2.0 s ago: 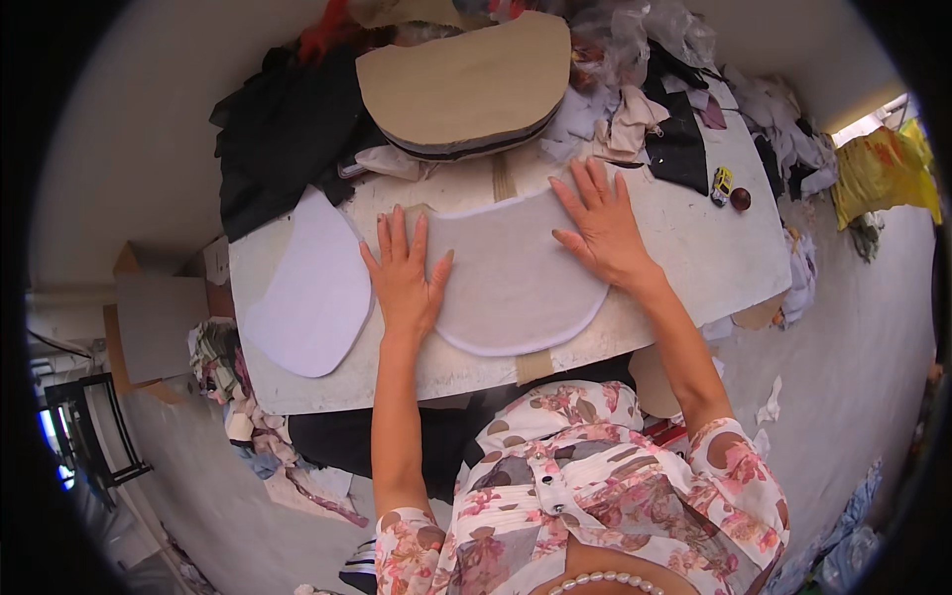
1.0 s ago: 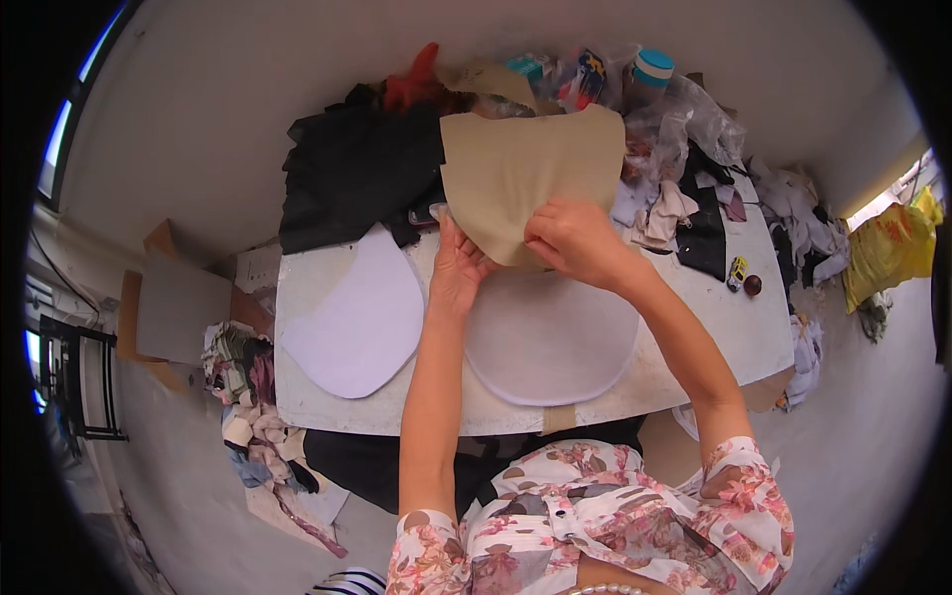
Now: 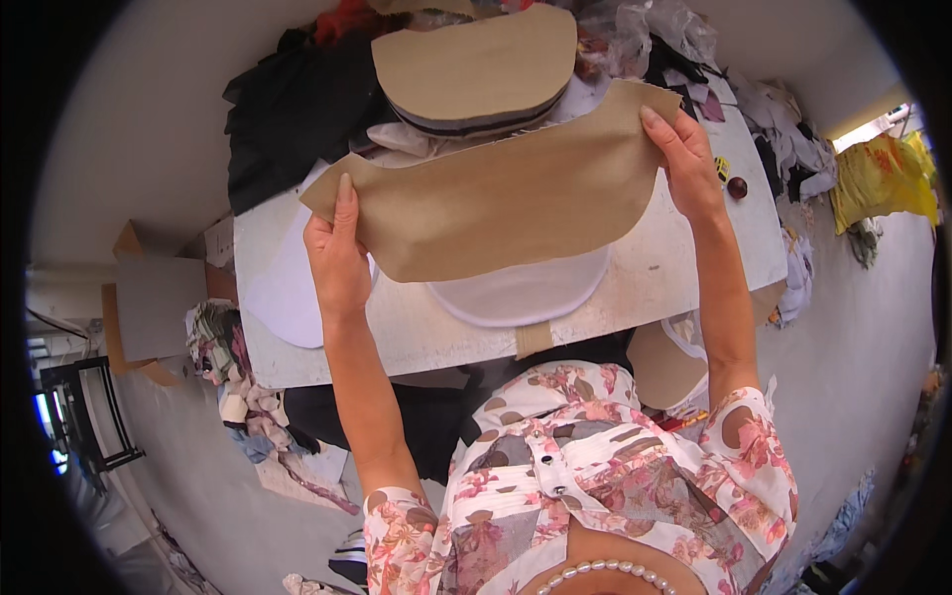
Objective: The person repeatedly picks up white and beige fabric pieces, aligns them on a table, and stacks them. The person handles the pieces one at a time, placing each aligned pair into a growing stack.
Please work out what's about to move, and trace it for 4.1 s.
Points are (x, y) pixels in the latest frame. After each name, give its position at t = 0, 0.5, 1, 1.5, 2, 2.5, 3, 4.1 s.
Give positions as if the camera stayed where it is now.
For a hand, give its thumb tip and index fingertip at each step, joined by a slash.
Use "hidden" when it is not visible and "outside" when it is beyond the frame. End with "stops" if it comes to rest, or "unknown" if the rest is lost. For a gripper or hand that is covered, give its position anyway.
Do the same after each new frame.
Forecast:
beige fabric piece: (498, 205) (508, 249) (512, 247) (504, 244) stops
thin white fabric piece: (290, 290) (290, 290) (290, 290) (290, 290) (290, 290) (300, 270) (295, 291) (318, 401)
left hand: (341, 184)/(363, 175) (383, 215)/(402, 215) (416, 200)/(399, 218) (442, 218)/(408, 179) (451, 233)/(420, 193) (272, 360)/(266, 348) (302, 316)/(280, 307) (309, 421)/(296, 405)
right hand: (648, 114)/(623, 106) (633, 164)/(614, 167) (592, 171)/(610, 169) (575, 186)/(588, 140) (545, 184)/(545, 152) (323, 299)/(324, 295) (317, 264)/(325, 265) (317, 239)/(318, 234)

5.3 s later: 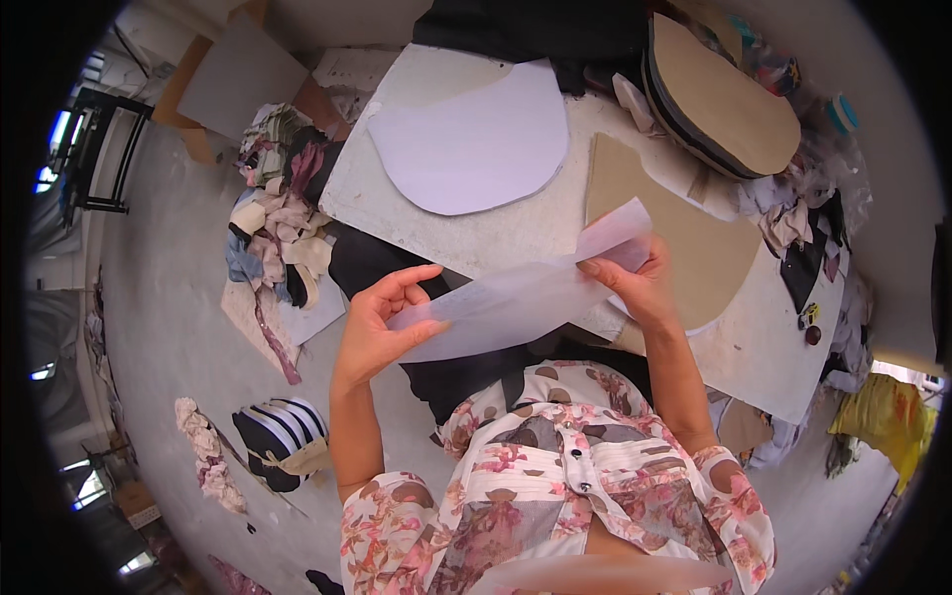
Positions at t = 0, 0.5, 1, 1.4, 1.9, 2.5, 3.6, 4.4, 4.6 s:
thin white fabric piece: (513, 302) (614, 341) (667, 273) (657, 256) stops
beige fabric piece: (721, 101) (721, 101) (721, 101) (721, 101) (721, 101) (721, 101) (703, 120) (722, 180) (706, 238)
left hand: (440, 329)/(435, 272) (468, 331)/(449, 306) (589, 168)/(581, 173) (585, 168)/(571, 170) (601, 173)/(590, 144) (620, 214)/(621, 169) (646, 85)/(646, 83) (598, 72)/(614, 73) (593, 118)/(608, 119)
right hand: (581, 265)/(583, 247) (719, 347)/(725, 335) (751, 263)/(745, 264) (733, 252)/(737, 262) (741, 248)/(765, 235) (717, 236)/(734, 215) (704, 178)/(701, 157) (829, 208)/(818, 188) (818, 254)/(807, 234)

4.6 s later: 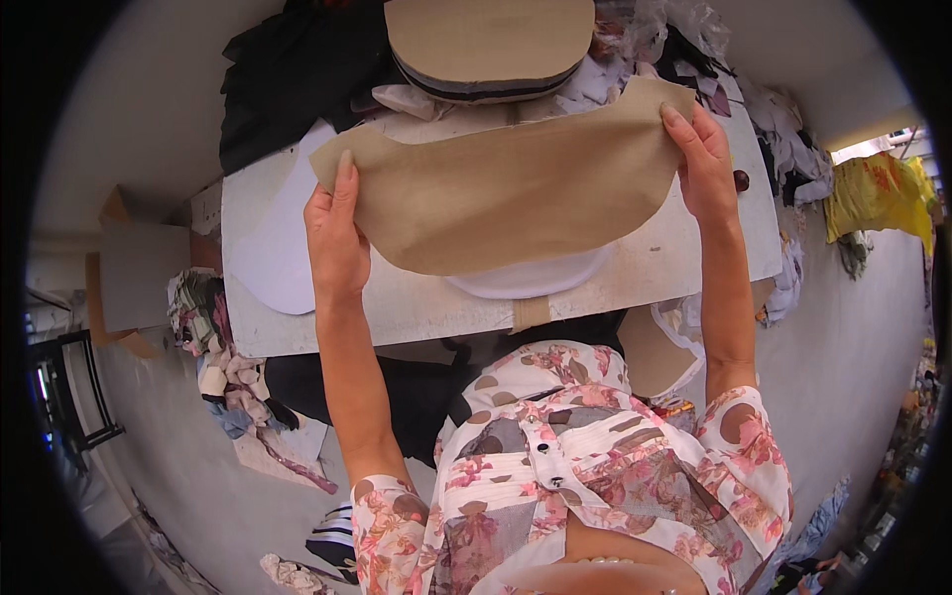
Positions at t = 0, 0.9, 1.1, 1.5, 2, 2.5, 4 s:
beige fabric piece: (506, 193) (515, 221) (515, 222) (502, 212) stops
thin white fabric piece: (280, 245) (280, 245) (280, 245) (280, 245) (280, 245) (296, 234) (257, 238)
left hand: (343, 166)/(363, 152) (416, 173)/(399, 188) (416, 170)/(397, 181) (448, 192)/(424, 151) (420, 206)/(400, 173) (239, 359)/(243, 343) (247, 266)/(263, 256)
right hand: (668, 109)/(646, 97) (602, 150)/(620, 152) (599, 149)/(614, 146) (573, 170)/(583, 125) (555, 157)/(555, 126) (318, 266)/(317, 259) (269, 187)/(276, 188)

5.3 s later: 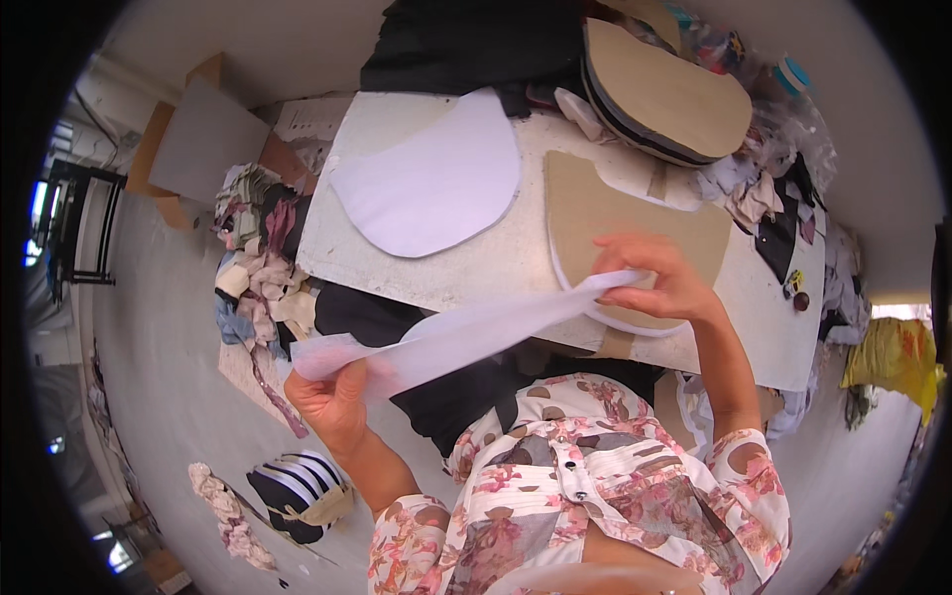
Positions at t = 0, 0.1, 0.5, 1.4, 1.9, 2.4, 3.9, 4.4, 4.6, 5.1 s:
thin white fabric piece: (469, 335) (522, 330) (628, 287) (632, 259) (633, 256) (651, 256) (651, 256) (651, 256) (651, 256) hidden
beige fabric piece: (665, 94) (665, 94) (665, 94) (665, 94) (665, 94) (665, 94) (662, 146) (674, 246) (667, 257) (631, 259)
left hand: (360, 353)/(350, 346) (382, 320)/(382, 314) (534, 202)/(535, 207) (547, 180)/(533, 182) (541, 179)/(530, 172) unknown
right hand: (607, 299)/(605, 280) (659, 310)/(662, 292) (723, 272)/(726, 266) (715, 245)/(726, 227) (709, 242)/(724, 223) (665, 249)/(683, 211) (740, 164)/(738, 145) (771, 238)/(754, 224) (763, 248)/(747, 236) (707, 230)/(717, 236)

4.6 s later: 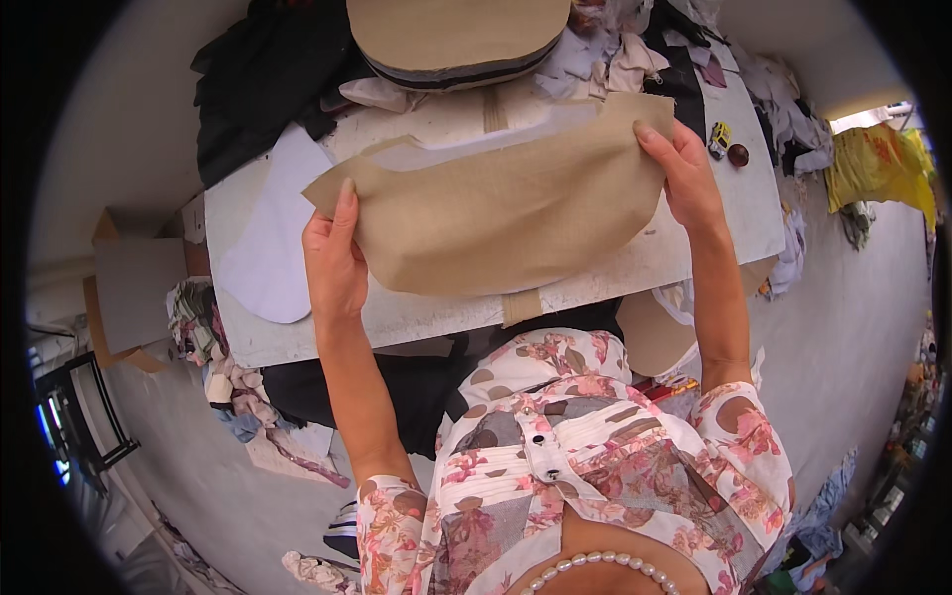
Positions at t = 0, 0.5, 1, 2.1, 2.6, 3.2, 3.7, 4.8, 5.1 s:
thin white fabric piece: (275, 241) (275, 241) (275, 241) (275, 241) (276, 258) (235, 277) (324, 338) (494, 211) (497, 210)
left hand: (343, 193)/(359, 177) (388, 165)/(374, 189) (401, 171)/(367, 140) (243, 331)/(244, 314) (278, 298)/(254, 293) (241, 337)/(275, 284) (297, 337)/(290, 317) (377, 183)/(376, 188) (382, 181)/(376, 190)
right hand: (642, 126)/(620, 119) (583, 131)/(598, 130) (578, 128)/(598, 85) (299, 275)/(297, 262) (294, 258)/(303, 254) (299, 280)/(300, 272) (318, 320)/(266, 317) (593, 135)/(602, 142) (585, 135)/(601, 138)

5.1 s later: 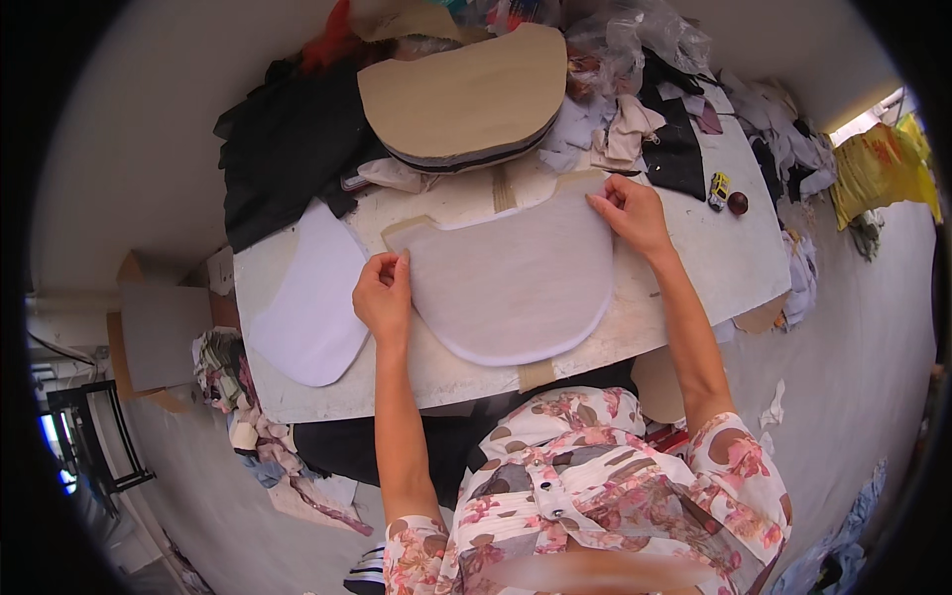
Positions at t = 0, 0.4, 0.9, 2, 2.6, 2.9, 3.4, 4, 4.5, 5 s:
beige fabric piece: (466, 95) (466, 95) (466, 95) (472, 128) (466, 192) (504, 274) (508, 289) stops
left hand: (404, 255)/(398, 263) (404, 256)/(383, 249) (462, 275)/(434, 233) (412, 172)/(409, 157) (302, 212)/(322, 196) (338, 259)/(354, 248) (378, 249)/(392, 257) (403, 239)/(391, 252) (425, 251)/(388, 218) (446, 268)/(413, 230)
right hand: (590, 202)/(606, 202) (590, 200)/(606, 181) (557, 243)/(557, 192) (442, 172)/(427, 158) (618, 101)/(591, 97) (645, 167)/(618, 166) (611, 193)/(593, 199) (586, 195)/(605, 194) (573, 202)/(589, 153) (551, 215)/(554, 165)

